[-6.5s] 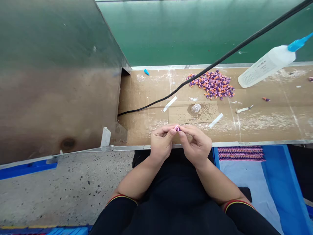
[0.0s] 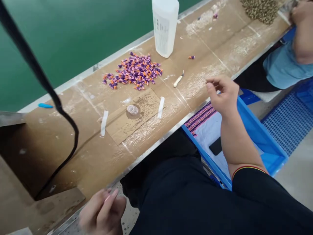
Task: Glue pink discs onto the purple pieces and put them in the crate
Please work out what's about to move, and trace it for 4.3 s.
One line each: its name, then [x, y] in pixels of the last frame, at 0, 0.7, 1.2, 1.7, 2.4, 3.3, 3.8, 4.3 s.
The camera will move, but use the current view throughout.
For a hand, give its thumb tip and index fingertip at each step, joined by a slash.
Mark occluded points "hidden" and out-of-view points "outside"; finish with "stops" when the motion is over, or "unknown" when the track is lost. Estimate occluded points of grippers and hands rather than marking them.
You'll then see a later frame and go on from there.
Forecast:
small pink disc: [114, 193] [131, 145] [131, 146] [134, 144] [134, 145] [128, 144] [114, 148] [87, 123]
left hand: [114, 183]/[111, 190] [127, 148]/[131, 145] [127, 147]/[132, 145] [128, 145]/[136, 144] [128, 146]/[135, 145] [126, 147]/[131, 142] [116, 149]/[114, 147] [90, 125]/[93, 120]
right hand: [208, 84]/[205, 82] [199, 136]/[197, 137] [199, 135]/[196, 137] [199, 134]/[197, 137] [200, 135]/[197, 137] [206, 129]/[202, 128] [189, 88]/[187, 86] [121, 69]/[121, 72]

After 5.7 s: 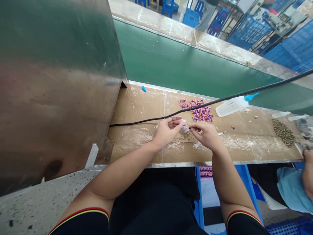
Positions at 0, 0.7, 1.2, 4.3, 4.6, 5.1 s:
small pink disc: [183, 122] [181, 124] [186, 126] [141, 136] stops
purple and orange piece: [189, 128] [203, 123] [192, 129] [191, 128] [198, 127] [188, 137]
small pink disc: hidden hidden hidden [111, 189] [173, 144] [182, 132]
left hand: [186, 125]/[183, 120] [184, 122]/[183, 122] [191, 126]/[187, 125] [114, 181]/[111, 183] [178, 146]/[175, 145] [188, 134]/[185, 131]
right hand: [191, 128]/[188, 129] [204, 124]/[202, 123] [192, 130]/[191, 128] [193, 128]/[190, 128] [198, 129]/[196, 128] [189, 138]/[187, 136]

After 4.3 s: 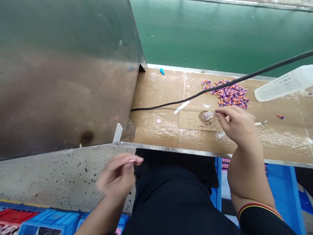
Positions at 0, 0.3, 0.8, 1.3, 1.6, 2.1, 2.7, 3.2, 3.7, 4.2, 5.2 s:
purple and orange piece: [214, 113] [224, 112] [206, 123] [223, 121] [227, 123] [220, 123] [206, 127] [208, 128] [201, 126] [198, 121] [200, 122]
small pink disc: [133, 161] [191, 129] [203, 118] [206, 135] [206, 134] [207, 131] [203, 120] stops
left hand: [134, 155]/[132, 156] [196, 131]/[193, 131] [210, 120]/[206, 117] [194, 112]/[195, 110] [205, 153]/[203, 147] [208, 131]/[204, 134] [201, 122]/[202, 121] [203, 121]/[203, 120] [206, 121]/[202, 119] [205, 118]/[201, 119] [207, 123]/[204, 120]
right hand: [217, 113]/[213, 113] [224, 114]/[221, 113] [210, 124]/[209, 121] [225, 120]/[224, 120] [230, 121]/[228, 121] [224, 122]/[222, 122] [212, 125]/[209, 125] [214, 127]/[210, 127] [205, 127]/[205, 123] [202, 123]/[201, 119] [204, 123]/[201, 121]

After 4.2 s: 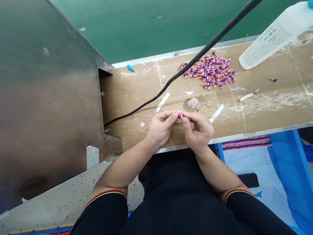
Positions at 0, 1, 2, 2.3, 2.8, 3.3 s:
purple and orange piece: [181, 116] [183, 115] [207, 123] [214, 125] [215, 123] [238, 152]
small pink disc: [179, 114] [182, 114] [208, 123] [214, 126] [215, 124] [238, 153]
left hand: [180, 114]/[180, 113] [184, 118]/[183, 114] [178, 114]/[182, 110] [178, 113]/[180, 111] [186, 113]/[181, 112] [189, 111]/[180, 111]
right hand: [183, 117]/[179, 115] [183, 117]/[180, 117] [217, 123]/[213, 128] [220, 127]/[212, 120] [212, 124]/[211, 123] [238, 152]/[234, 152]

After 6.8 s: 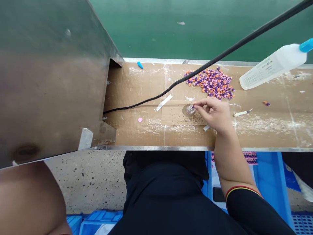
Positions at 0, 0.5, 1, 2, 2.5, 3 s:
purple and orange piece: [193, 106] [192, 107] [202, 100] [181, 110] [176, 112] [177, 111]
small pink disc: hidden hidden [121, 157] [174, 109] stops
right hand: [195, 106]/[192, 106] [195, 107]/[193, 108] [202, 98]/[204, 100] [182, 110]/[180, 108] [176, 113]/[174, 111] [177, 113]/[175, 113]

